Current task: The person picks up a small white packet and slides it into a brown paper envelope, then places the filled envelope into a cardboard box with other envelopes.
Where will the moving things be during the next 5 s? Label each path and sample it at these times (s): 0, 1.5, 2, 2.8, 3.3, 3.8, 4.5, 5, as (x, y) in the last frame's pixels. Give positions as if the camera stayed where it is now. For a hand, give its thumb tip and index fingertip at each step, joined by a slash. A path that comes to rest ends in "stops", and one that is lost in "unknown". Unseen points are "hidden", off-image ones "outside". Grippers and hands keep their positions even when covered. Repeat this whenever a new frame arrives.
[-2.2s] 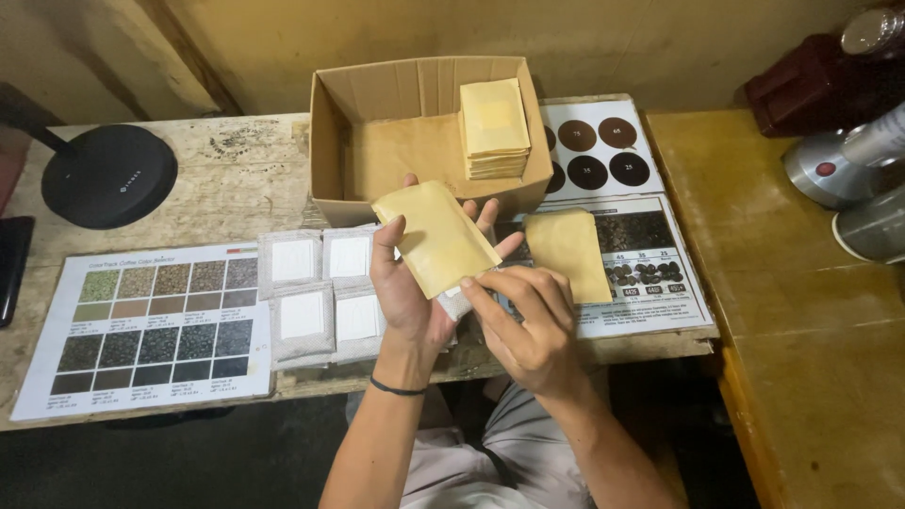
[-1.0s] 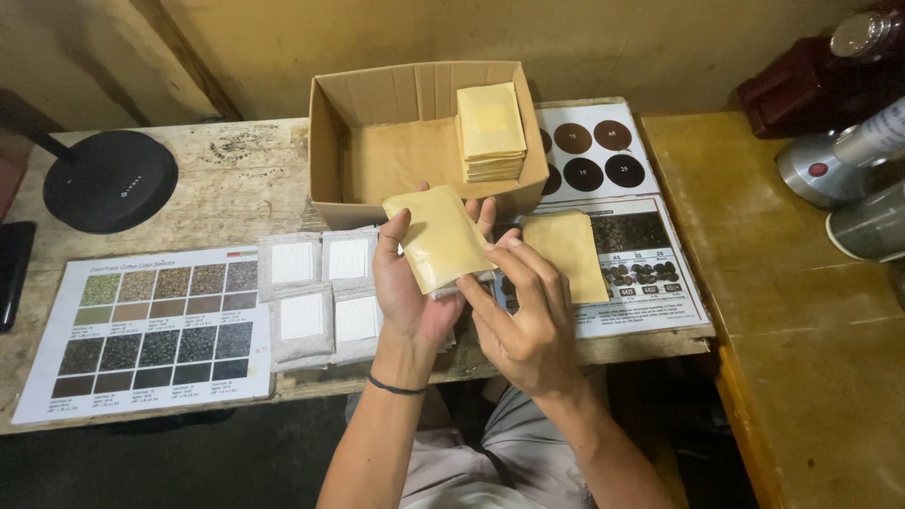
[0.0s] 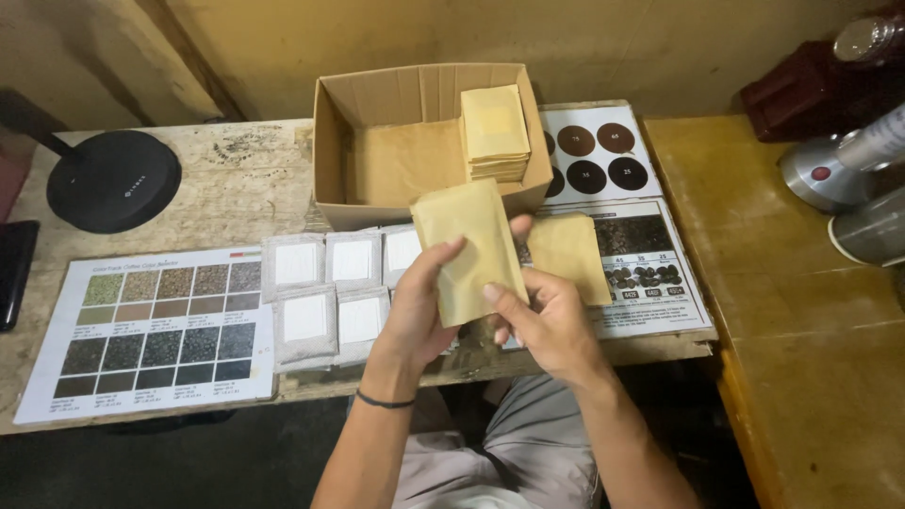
brown paper envelope: (471, 250) (475, 247) (480, 169) (492, 118) (495, 109) (494, 114) stops
left hand: (470, 229)/(513, 220) (482, 239)/(480, 242) (472, 167)/(455, 174) (481, 119)/(462, 116) (491, 59)/(465, 91) (478, 57)/(465, 99) (555, 237)/(560, 231) (553, 321)/(551, 291)
right hand: (479, 288)/(488, 312) (488, 245)/(510, 273) (501, 148)/(516, 138) (514, 119)/(512, 104) (519, 121)/(507, 115) (513, 116)/(506, 122) (564, 293)/(566, 258) (572, 298)/(569, 280)

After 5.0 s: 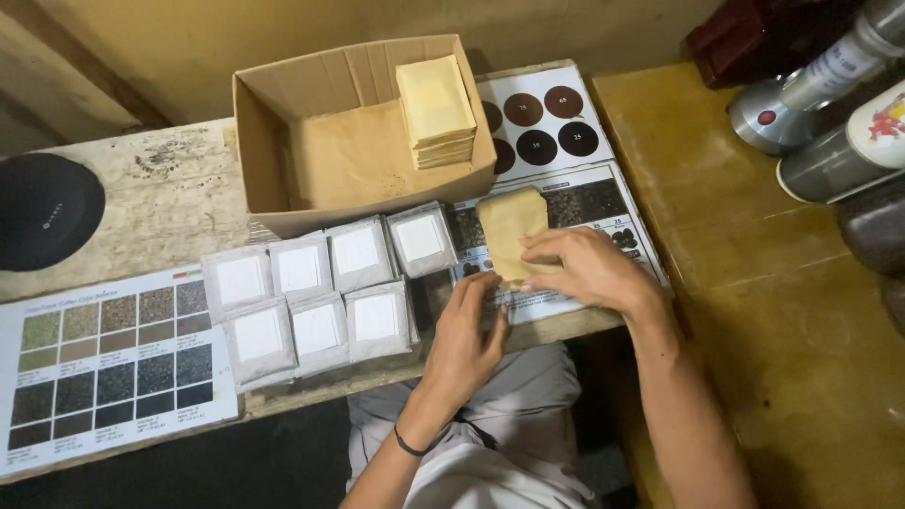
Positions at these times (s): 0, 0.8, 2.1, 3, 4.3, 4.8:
brown paper envelope: (515, 236) (489, 268) (447, 280) (448, 265) stops
left hand: (505, 312)/(501, 281) (445, 274)/(446, 272) (455, 315)/(458, 300) (454, 304)/(457, 299) (450, 305)/(455, 305) (462, 316)/(464, 313)
right hand: (525, 284)/(522, 264) (531, 262)/(528, 272) (470, 327)/(458, 299) (464, 310)/(459, 287) (467, 299)/(461, 288) (482, 285)/(469, 275)

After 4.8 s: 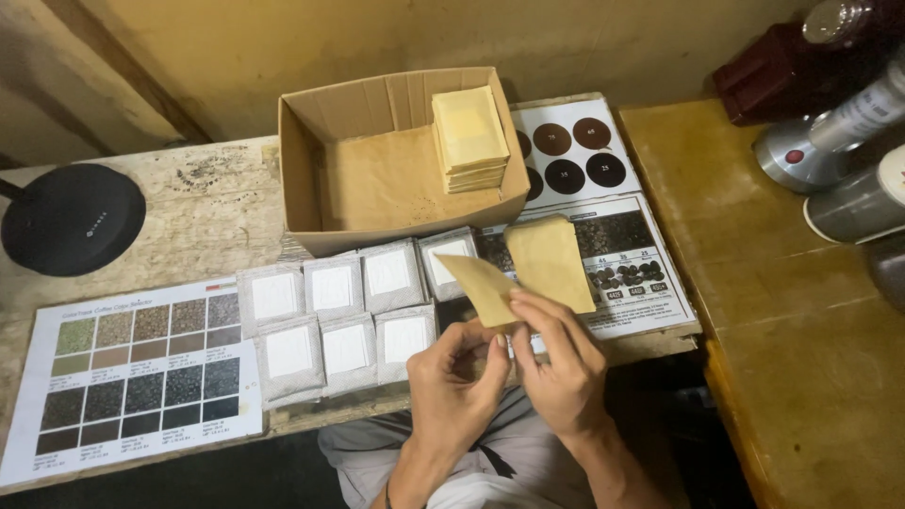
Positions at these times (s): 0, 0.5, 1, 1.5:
brown paper envelope: (482, 288) (445, 281) (446, 263) (438, 260)
left hand: (502, 342)/(503, 339) (436, 260)/(439, 221) (442, 247)/(458, 232) (390, 231)/(430, 210)
right hand: (524, 312)/(512, 302) (480, 313)/(451, 295) (502, 283)/(488, 280) (469, 320)/(459, 302)

